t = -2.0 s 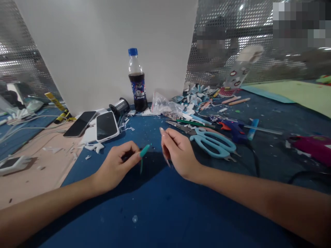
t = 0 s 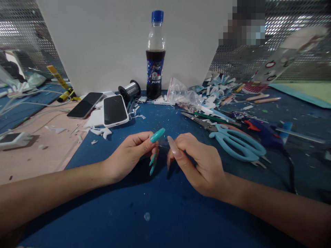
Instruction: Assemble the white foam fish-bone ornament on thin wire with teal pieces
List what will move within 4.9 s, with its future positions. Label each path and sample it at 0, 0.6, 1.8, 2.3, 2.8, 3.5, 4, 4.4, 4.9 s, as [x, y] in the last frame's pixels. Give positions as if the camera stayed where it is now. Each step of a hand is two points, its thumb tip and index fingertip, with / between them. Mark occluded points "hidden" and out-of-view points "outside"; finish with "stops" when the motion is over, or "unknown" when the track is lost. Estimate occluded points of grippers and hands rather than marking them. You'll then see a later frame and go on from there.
thin wire strand: [164, 145] [164, 147] [164, 146] [164, 147] [163, 145] [160, 143] [161, 143] [164, 143] [173, 150]
left hand: [160, 137]/[153, 153] [160, 136]/[153, 154] [159, 137]/[153, 154] [161, 141]/[155, 156] [159, 138]/[157, 155] [152, 132]/[141, 150] [149, 131]/[140, 149] [155, 135]/[142, 153] [164, 141]/[154, 157]
right hand: [176, 149]/[173, 164] [175, 149]/[175, 165] [175, 148]/[174, 165] [170, 149]/[176, 168] [167, 151]/[172, 167] [170, 143]/[175, 158] [173, 144]/[177, 154] [174, 135]/[176, 144] [166, 151]/[169, 164]

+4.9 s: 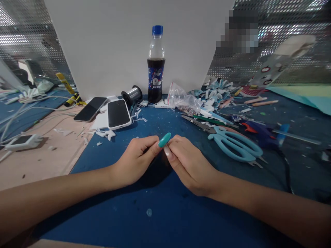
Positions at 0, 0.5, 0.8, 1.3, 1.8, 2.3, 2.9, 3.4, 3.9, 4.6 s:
thin wire strand: [173, 150] [182, 156] [188, 157] [189, 159] [175, 144] [169, 144] [167, 144] [166, 144] [164, 144] [162, 143]
left hand: [164, 142]/[155, 157] [163, 149]/[159, 155] [169, 144]/[161, 145] [167, 141]/[164, 146] [163, 139]/[157, 149] [161, 136]/[156, 148] [162, 137]/[157, 149] [162, 136]/[158, 149] [163, 139]/[159, 151] [154, 135]/[145, 151]
right hand: [166, 151]/[169, 163] [187, 122]/[186, 140] [196, 121]/[191, 138] [198, 121]/[193, 140] [186, 138]/[184, 153] [177, 143]/[177, 156] [174, 145]/[175, 156] [173, 146]/[175, 159] [170, 146]/[178, 160] [171, 138]/[180, 153]

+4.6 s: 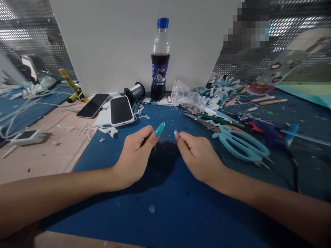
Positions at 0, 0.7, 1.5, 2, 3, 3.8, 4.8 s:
thin wire strand: [166, 141] [169, 141] [172, 140] [176, 145] [171, 145] [171, 144] [167, 141]
left hand: [158, 132]/[148, 148] [173, 159]/[164, 173] [149, 125]/[145, 134] [153, 133]/[150, 138] [168, 137]/[162, 150] [167, 137]/[163, 150] [169, 139]/[164, 151]
right hand: [175, 136]/[184, 152] [174, 157]/[173, 168] [183, 125]/[189, 145] [187, 121]/[192, 141] [178, 144]/[182, 163] [177, 144]/[181, 161] [172, 145]/[179, 159]

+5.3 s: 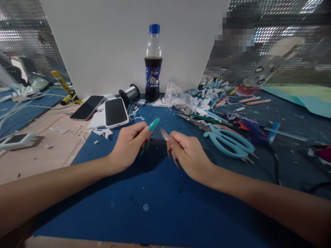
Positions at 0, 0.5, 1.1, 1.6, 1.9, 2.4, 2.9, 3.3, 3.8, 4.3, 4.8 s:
clear plastic zip bag of beads: [178, 98] [178, 98] [178, 98] [178, 98] [178, 98] [178, 98] [182, 98] [184, 95] [174, 108] [167, 115] [171, 111]
left hand: [153, 127]/[146, 143] [143, 121]/[140, 135] [143, 125]/[141, 141] [151, 130]/[146, 143] [153, 128]/[147, 142] [170, 109]/[162, 98] [179, 94]/[170, 89] [183, 88]/[180, 90] [157, 107]/[166, 105] [155, 121]/[163, 119] [167, 116]/[167, 114]
right hand: [165, 136]/[172, 154] [170, 131]/[173, 150] [187, 117]/[169, 131] [177, 126]/[159, 141] [165, 136]/[164, 150] [197, 104]/[190, 118] [198, 104]/[190, 119] [198, 105]/[190, 119] [203, 106]/[194, 118] [182, 113]/[181, 115] [183, 114]/[182, 115]

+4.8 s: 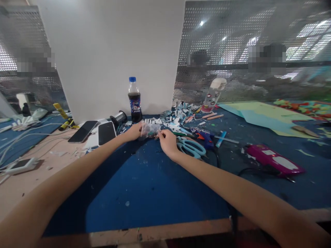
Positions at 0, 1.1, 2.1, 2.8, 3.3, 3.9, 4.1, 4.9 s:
clear plastic zip bag of beads: [151, 129] [154, 130] [164, 119] [161, 118] [157, 118] stops
left hand: [147, 133]/[147, 131] [151, 135]/[150, 134] [163, 114]/[160, 111] [158, 112]/[156, 111] [134, 146]/[132, 150] [132, 145]/[132, 149] [131, 144]/[131, 148] [131, 141]/[129, 152]
right hand: [157, 131]/[157, 131] [158, 129]/[158, 129] [159, 129]/[154, 139] [158, 130]/[154, 139] [158, 129]/[155, 139] [144, 139]/[146, 150] [144, 140]/[146, 151] [143, 144]/[142, 152]

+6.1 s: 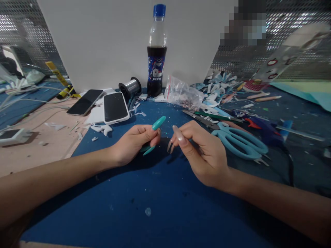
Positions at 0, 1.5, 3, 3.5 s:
left hand: [161, 127]/[151, 146] [163, 127]/[155, 147] [151, 126]/[145, 139] [162, 138]/[151, 145]
right hand: [179, 136]/[178, 150] [174, 140]/[175, 153] [178, 126]/[171, 140] [163, 143]/[163, 156]

